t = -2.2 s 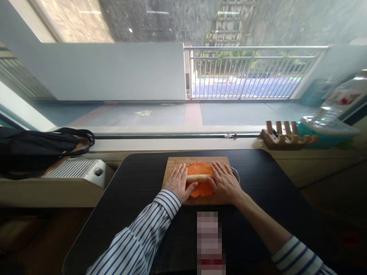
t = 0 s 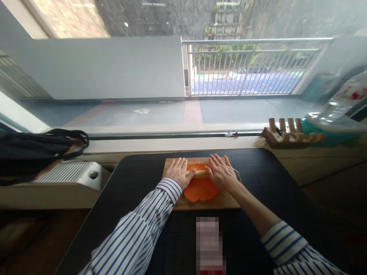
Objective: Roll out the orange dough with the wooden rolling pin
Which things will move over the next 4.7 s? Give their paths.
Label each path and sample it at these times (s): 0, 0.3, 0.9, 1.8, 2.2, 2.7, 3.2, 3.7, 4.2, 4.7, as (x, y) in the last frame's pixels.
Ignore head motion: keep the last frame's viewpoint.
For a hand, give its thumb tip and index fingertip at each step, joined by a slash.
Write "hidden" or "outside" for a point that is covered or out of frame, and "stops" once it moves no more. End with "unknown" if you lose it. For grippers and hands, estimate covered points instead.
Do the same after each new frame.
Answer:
wooden rolling pin: (200, 174) (199, 181) (195, 190) (188, 183) (187, 177) (187, 173) (187, 182) (186, 185) (186, 175) (188, 170)
left hand: (194, 170)/(187, 161) (196, 187)/(186, 171) (175, 197)/(178, 188) (179, 183)/(171, 172) (177, 169)/(170, 162) (177, 163)/(171, 157) (179, 181)/(173, 169) (182, 188)/(173, 173) (179, 165)/(170, 157) (180, 156)/(173, 151)
right hand: (207, 168)/(208, 158) (208, 181)/(209, 167) (212, 190)/(207, 184) (195, 175)/(195, 164) (192, 164)/(192, 157) (193, 159)/(192, 152) (195, 175)/(196, 164) (196, 181)/(196, 168) (193, 163)/(194, 155) (195, 157)/(195, 151)

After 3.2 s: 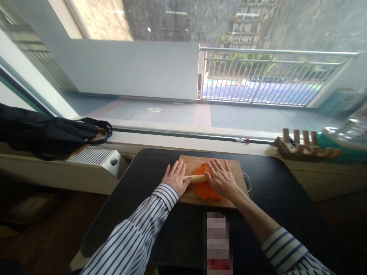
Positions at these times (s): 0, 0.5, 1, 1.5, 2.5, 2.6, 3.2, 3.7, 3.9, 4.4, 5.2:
wooden rolling pin: (198, 179) (197, 181) (197, 172) (199, 168) (198, 173) (197, 174) (198, 184) (198, 190) (199, 191) (206, 194) (207, 183)
left hand: (191, 176)/(185, 165) (194, 183)/(185, 168) (192, 161)/(184, 154) (193, 154)/(186, 149) (192, 164)/(185, 158) (192, 166)/(185, 159) (192, 186)/(185, 174) (187, 195)/(187, 184) (183, 195)/(188, 188) (194, 200)/(196, 192) (201, 177)/(191, 165)
right hand: (207, 173)/(207, 163) (207, 178)/(207, 166) (206, 162)/(206, 155) (207, 156)/(207, 151) (205, 165)/(206, 158) (205, 167)/(206, 160) (207, 185)/(207, 172) (211, 195)/(208, 180) (213, 195)/(206, 187) (222, 196)/(216, 189) (214, 177)/(214, 167)

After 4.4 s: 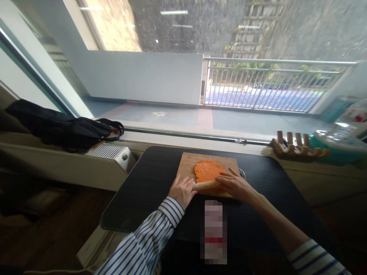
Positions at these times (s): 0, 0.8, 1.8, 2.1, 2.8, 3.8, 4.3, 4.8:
wooden rolling pin: (205, 185) (206, 176) (206, 180) (206, 183) (209, 184) (214, 175) (214, 171) (213, 178)
left hand: (195, 189)/(197, 183) (201, 170)/(193, 161) (200, 181)/(194, 170) (200, 185)/(194, 174) (197, 185)/(199, 180) (210, 168)/(204, 159) (210, 159)/(205, 154) (208, 173)/(203, 161)
right hand: (219, 186)/(214, 181) (213, 171)/(213, 163) (215, 182)/(215, 171) (216, 188)/(215, 175) (224, 192)/(219, 183) (223, 173)/(224, 165) (223, 164)/(224, 158) (223, 178)/(225, 167)

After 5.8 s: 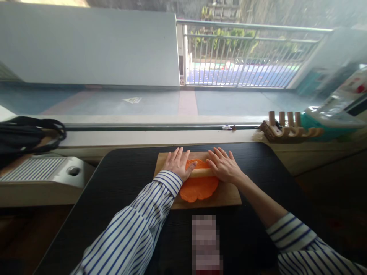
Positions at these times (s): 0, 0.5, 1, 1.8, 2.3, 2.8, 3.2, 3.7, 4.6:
left hand: (195, 162)/(188, 151) (197, 172)/(189, 158) (197, 165)/(188, 153) (200, 174)/(190, 160) (195, 162)/(186, 151) (194, 161)/(185, 151) unknown
right hand: (208, 161)/(209, 151) (211, 171)/(212, 157) (208, 160)/(209, 150) (211, 166)/(212, 153) (204, 152)/(204, 144) (202, 151)/(202, 143) (207, 160)/(207, 149) (202, 151)/(202, 143) (204, 151)/(203, 144)

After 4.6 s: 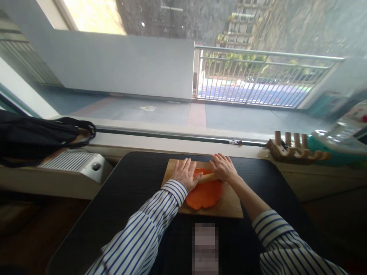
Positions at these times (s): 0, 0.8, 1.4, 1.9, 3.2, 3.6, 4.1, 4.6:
wooden rolling pin: (205, 178) (205, 185) (206, 187) (206, 187) (206, 187) (206, 187) (206, 187) (202, 188)
left hand: (201, 174)/(195, 163) (203, 170)/(205, 171) (198, 143)/(198, 145) (194, 146)/(192, 141) (200, 145)/(201, 140) (195, 146)/(195, 142) (176, 131)/(178, 130) (186, 193)/(186, 185)
right hand: (211, 162)/(210, 156) (217, 170)/(213, 166) outside outside (142, 260)/(142, 222) outside outside (224, 181)/(221, 174)

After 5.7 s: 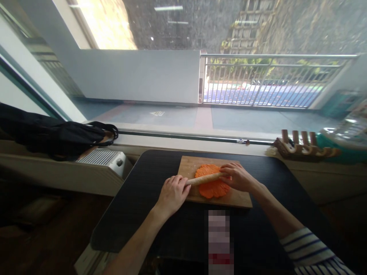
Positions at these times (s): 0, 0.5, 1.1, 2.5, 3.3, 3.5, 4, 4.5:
wooden rolling pin: (205, 179) (205, 181) (207, 178) (208, 168) (203, 176) (202, 178) (205, 183) (210, 167)
left hand: (189, 185)/(189, 181) (194, 174)/(190, 166) (197, 174)/(193, 168) (198, 153)/(197, 149) (195, 168)/(194, 161) (195, 173)/(192, 165) (192, 185)/(195, 178) (190, 174)/(186, 167)
right hand: (222, 177)/(218, 173) (214, 169)/(211, 164) (214, 168)/(213, 162) (218, 158)/(216, 156) (210, 171)/(212, 162) (209, 176)/(211, 165) (218, 187)/(214, 180) (222, 173)/(220, 170)

